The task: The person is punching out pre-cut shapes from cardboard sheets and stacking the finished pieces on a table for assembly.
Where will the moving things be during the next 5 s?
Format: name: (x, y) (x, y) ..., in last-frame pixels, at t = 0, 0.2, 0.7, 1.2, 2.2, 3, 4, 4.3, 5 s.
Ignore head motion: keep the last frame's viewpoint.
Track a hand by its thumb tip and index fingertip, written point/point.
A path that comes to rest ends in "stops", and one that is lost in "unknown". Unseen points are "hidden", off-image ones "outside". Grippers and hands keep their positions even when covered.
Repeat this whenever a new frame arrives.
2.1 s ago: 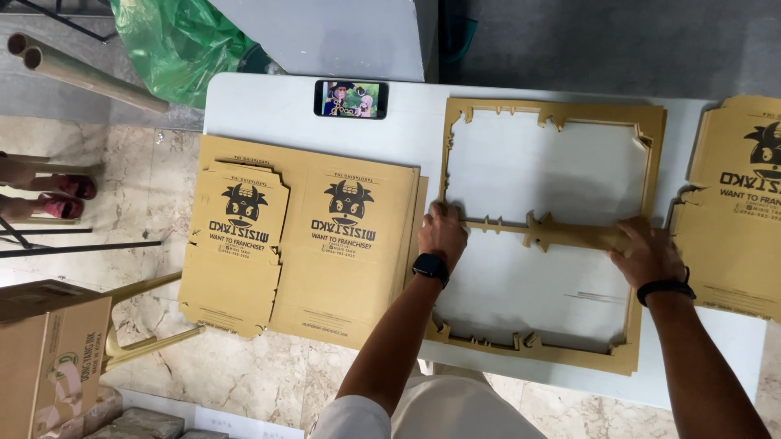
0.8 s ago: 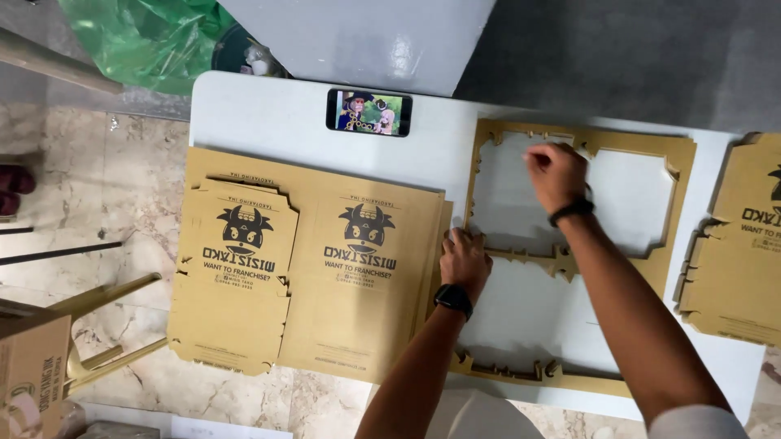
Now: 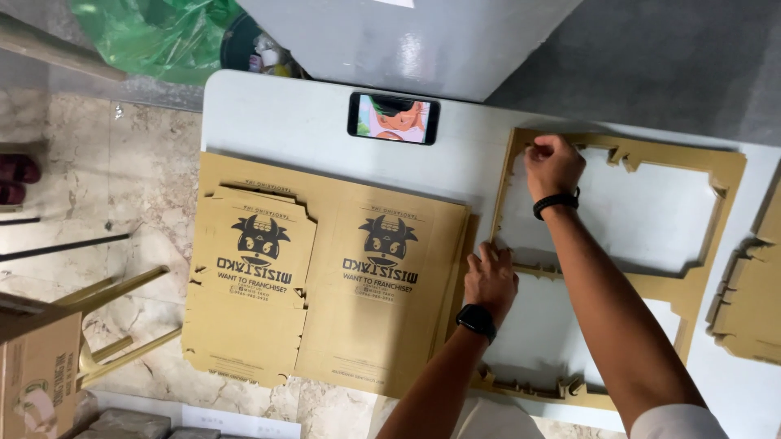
left hand: (508, 276)/(501, 264) (506, 272)/(498, 263) (508, 272)/(504, 267) (506, 273)/(503, 268) (500, 277)/(506, 263) (511, 283)/(502, 254) (535, 293)/(534, 260) (505, 203)/(499, 180) (506, 180)/(509, 185)
right hand: (531, 151)/(537, 145) (537, 161)/(543, 153) (598, 163)/(629, 154) (602, 164)/(629, 163) (651, 298)/(648, 275) (656, 303)/(649, 271) (660, 300)/(651, 278) stops

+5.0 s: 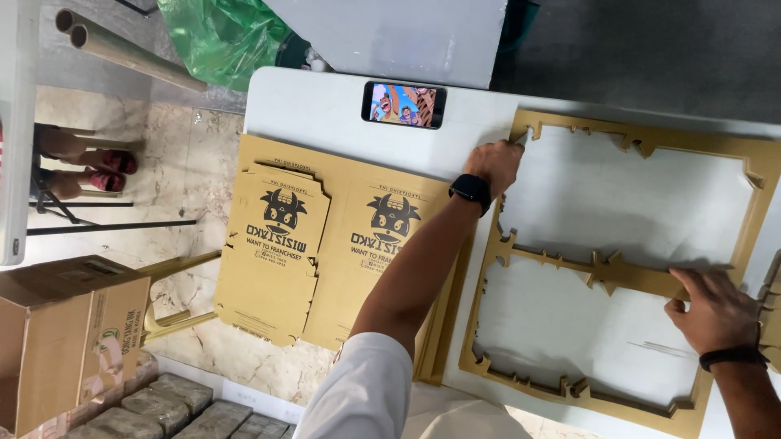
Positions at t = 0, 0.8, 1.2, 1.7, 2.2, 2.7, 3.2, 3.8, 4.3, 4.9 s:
stack of cardboard offcut frames: (613, 271) (610, 270) (609, 269) (607, 267) (592, 267) (605, 267) stops
left hand: (508, 158)/(512, 164) (535, 155)/(534, 135) (540, 145)/(555, 129) (636, 138)/(663, 133) (622, 175)/(652, 158) (497, 251)/(500, 239) (495, 256)/(504, 229) (497, 252)/(511, 214) (500, 253)/(507, 230) (501, 256)/(498, 245)
right hand: (681, 298)/(674, 269) (679, 294)/(673, 268) (674, 296)/(671, 268) (672, 299)/(668, 268) (667, 298)/(664, 266) (664, 299)/(661, 269) (667, 297)/(665, 267) (662, 299)/(666, 266) (664, 297)/(670, 266) (663, 305)/(669, 257)

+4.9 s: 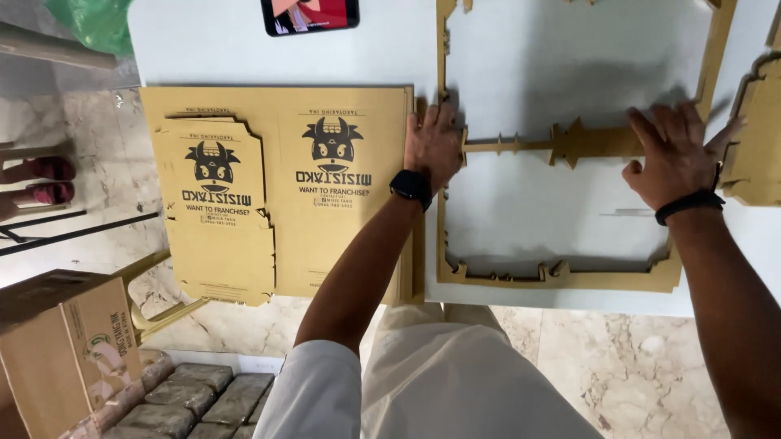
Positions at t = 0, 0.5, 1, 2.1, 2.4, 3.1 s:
right hand: (632, 169)/(633, 114) (464, 269)/(471, 271) (469, 270)/(477, 277) (547, 290)/(550, 269) (556, 282)/(551, 270) (578, 285)/(560, 271)

